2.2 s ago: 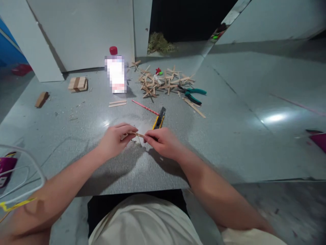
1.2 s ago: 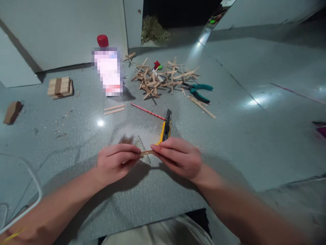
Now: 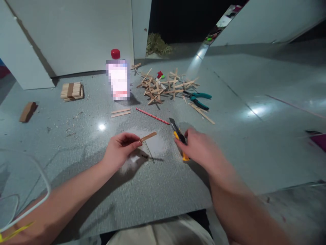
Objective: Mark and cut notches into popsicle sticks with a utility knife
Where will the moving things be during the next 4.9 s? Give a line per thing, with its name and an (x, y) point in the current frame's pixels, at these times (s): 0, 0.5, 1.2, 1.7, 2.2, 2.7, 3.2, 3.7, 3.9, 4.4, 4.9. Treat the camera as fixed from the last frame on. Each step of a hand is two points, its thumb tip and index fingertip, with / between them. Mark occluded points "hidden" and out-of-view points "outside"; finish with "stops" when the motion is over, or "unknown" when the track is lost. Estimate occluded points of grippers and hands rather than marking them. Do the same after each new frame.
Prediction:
notched wooden popsicle stick: (142, 140) (145, 144) (160, 168) (163, 174) (163, 173) (165, 179) (167, 179) (167, 176) (166, 174) (159, 158) (162, 166)
yellow and black utility knife: (180, 139) (182, 141) hidden hidden hidden hidden hidden hidden hidden (193, 152) (186, 175)
left hand: (144, 143)/(138, 141) (146, 149)/(140, 145) (159, 170)/(154, 163) (164, 175)/(158, 170) (164, 176)/(159, 171) (160, 177)/(162, 179) (163, 178)/(163, 177) (163, 178)/(162, 176) (163, 178)/(160, 174) (153, 162)/(153, 163) (155, 165)/(156, 164)
right hand: (175, 138)/(182, 137) (176, 146)/(169, 134) (176, 169)/(161, 166) (178, 180)/(160, 172) unknown

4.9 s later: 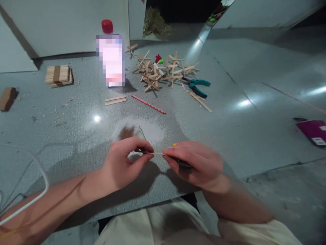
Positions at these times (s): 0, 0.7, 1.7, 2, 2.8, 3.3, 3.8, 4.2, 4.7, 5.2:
notched wooden popsicle stick: (158, 154) (157, 151) (157, 152) (159, 154) (157, 159) (158, 162) (156, 162) (156, 160) (156, 156) (152, 147)
yellow and black utility knife: (182, 162) (182, 159) (194, 139) (196, 139) (195, 139) (194, 138) (194, 138) (196, 138) (199, 135) (177, 153)
left hand: (151, 154)/(152, 153) (151, 152)/(150, 146) (154, 157)/(150, 152) (152, 156)/(154, 155) (150, 155)/(154, 159) (150, 164)/(155, 170) (154, 163)/(155, 159) (151, 162)/(156, 160) (155, 162)/(154, 163) (152, 156)/(150, 154)
right hand: (166, 157)/(159, 157) (166, 153)/(165, 157) (174, 156)/(168, 158) (169, 155)/(168, 159) (170, 158)/(168, 160) (171, 158)/(164, 157) (171, 157)/(164, 157) (172, 155)/(168, 158) (175, 153)/(165, 149) (165, 145)/(161, 141)

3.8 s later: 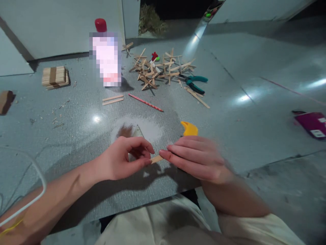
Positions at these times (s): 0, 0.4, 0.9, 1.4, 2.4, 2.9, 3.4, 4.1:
notched wooden popsicle stick: (154, 160) (154, 158) (154, 154) (149, 145) (146, 141) (148, 140) (153, 150) (160, 163)
yellow and black utility knife: (190, 135) (192, 134) (195, 131) (174, 151) (170, 149) (169, 148) (173, 154) hidden
left hand: (151, 161)/(153, 157) (149, 161)/(153, 158) (152, 160)/(152, 161) (150, 154)/(148, 153) (146, 148)/(146, 148) (152, 148)/(147, 145) (157, 156)/(150, 152) (160, 168)/(156, 164)
right hand: (168, 155)/(162, 155) (169, 153)/(165, 156) (172, 151)/(163, 147) (162, 143)/(158, 139) (164, 148)/(159, 152) (163, 148)/(159, 151) (163, 153)/(159, 159) (166, 165)/(161, 169)

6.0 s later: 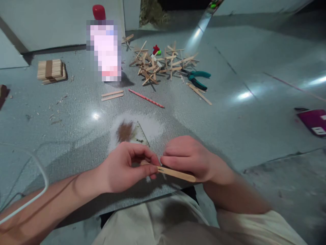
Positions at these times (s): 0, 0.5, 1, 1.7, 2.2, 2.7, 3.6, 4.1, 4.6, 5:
notched wooden popsicle stick: (162, 169) (162, 169) (164, 167) (158, 158) (152, 146) (152, 153) (154, 154) (156, 158) (149, 152) (155, 156)
yellow and black utility knife: hidden hidden hidden hidden (186, 132) (188, 133) (194, 136) (194, 133) (184, 144) (174, 147)
left hand: (162, 172)/(159, 171) (163, 174)/(157, 170) (169, 174)/(154, 166) (166, 167)/(152, 160) (148, 146)/(149, 148) (143, 158)/(144, 168) (153, 159)/(144, 157) (155, 164)/(153, 161) (154, 153)/(155, 140) (152, 147)/(144, 141)
right hand: (169, 171)/(164, 171) (169, 169)/(164, 168) (169, 169)/(162, 166) (169, 158)/(164, 160) (175, 131)/(172, 134) unknown

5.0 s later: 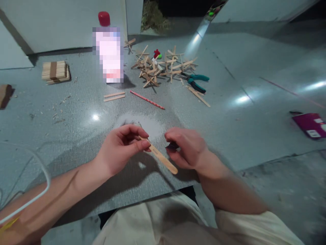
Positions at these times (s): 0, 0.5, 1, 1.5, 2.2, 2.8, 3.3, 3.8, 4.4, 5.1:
notched wooden popsicle stick: (157, 153) (161, 152) (164, 155) (165, 157) (165, 165) (165, 160) stops
left hand: (154, 145)/(146, 140) (159, 151)/(156, 147) (162, 156)/(158, 154) (161, 158)/(161, 156) (158, 158)/(161, 163) (157, 156)/(160, 159) (160, 158)/(160, 160) stops
right hand: (167, 146)/(165, 147) (169, 152)/(161, 154) (169, 159)/(158, 157) (170, 159)/(158, 158) (170, 170)/(163, 170) (170, 163)/(161, 163) (169, 163)/(163, 165) (169, 161)/(161, 162) (170, 165)/(162, 165) (169, 163)/(164, 166)

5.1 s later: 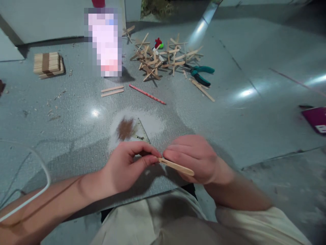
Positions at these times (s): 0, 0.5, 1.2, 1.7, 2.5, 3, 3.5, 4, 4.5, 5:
notched wooden popsicle stick: (166, 162) (164, 160) (165, 162) (163, 161) (157, 146) (156, 145) (154, 144) (132, 121) (106, 93) (108, 92)
yellow and black utility knife: hidden hidden hidden hidden (194, 134) (187, 152) (183, 151) (176, 141) (182, 118) (196, 114)
left hand: (159, 158)/(161, 161) (158, 156)/(159, 159) (157, 156)/(159, 160) (156, 154)/(158, 159) (152, 145)/(150, 141) (155, 148)/(153, 140) (155, 150)/(152, 139) (131, 123)/(132, 125) (107, 101)/(102, 93) (109, 96)/(103, 89)
right hand: (170, 163)/(164, 166) (170, 162)/(164, 163) (167, 163)/(167, 166) (166, 161)/(165, 163) (182, 133)/(177, 136) (168, 146)/(162, 146) (166, 149)/(159, 146) (164, 138)/(158, 134) (162, 117)/(160, 108) (155, 118)/(156, 109)

